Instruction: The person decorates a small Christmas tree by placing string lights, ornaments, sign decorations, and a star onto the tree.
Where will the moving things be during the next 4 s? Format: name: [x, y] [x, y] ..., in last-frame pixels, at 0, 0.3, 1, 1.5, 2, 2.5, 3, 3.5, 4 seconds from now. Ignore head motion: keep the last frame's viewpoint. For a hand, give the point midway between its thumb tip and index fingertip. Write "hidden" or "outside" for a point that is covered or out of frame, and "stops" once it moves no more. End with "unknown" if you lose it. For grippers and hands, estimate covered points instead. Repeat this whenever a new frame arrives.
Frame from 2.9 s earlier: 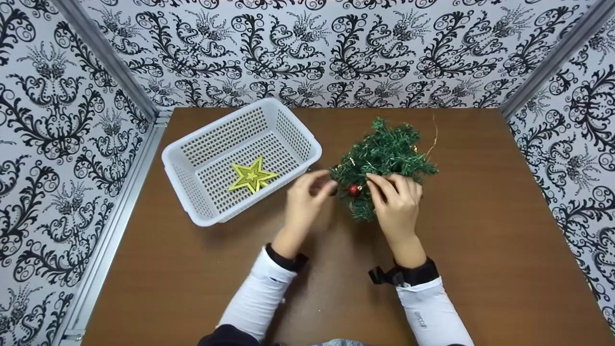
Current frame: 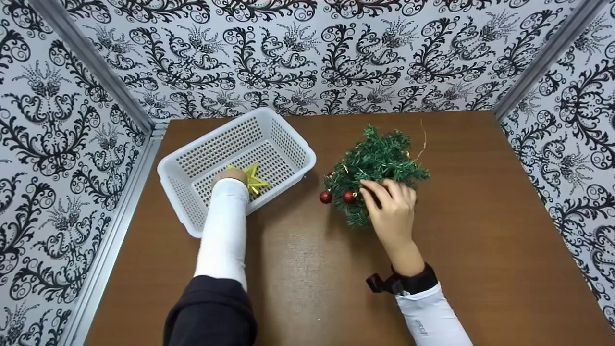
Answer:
gold star tree topper: hidden [245, 165] [292, 160] [337, 190] [367, 182] [407, 133] [405, 121] stops
right hand: [363, 188] [366, 189] [354, 202] [355, 209] [380, 201] [422, 150] [421, 137] stops

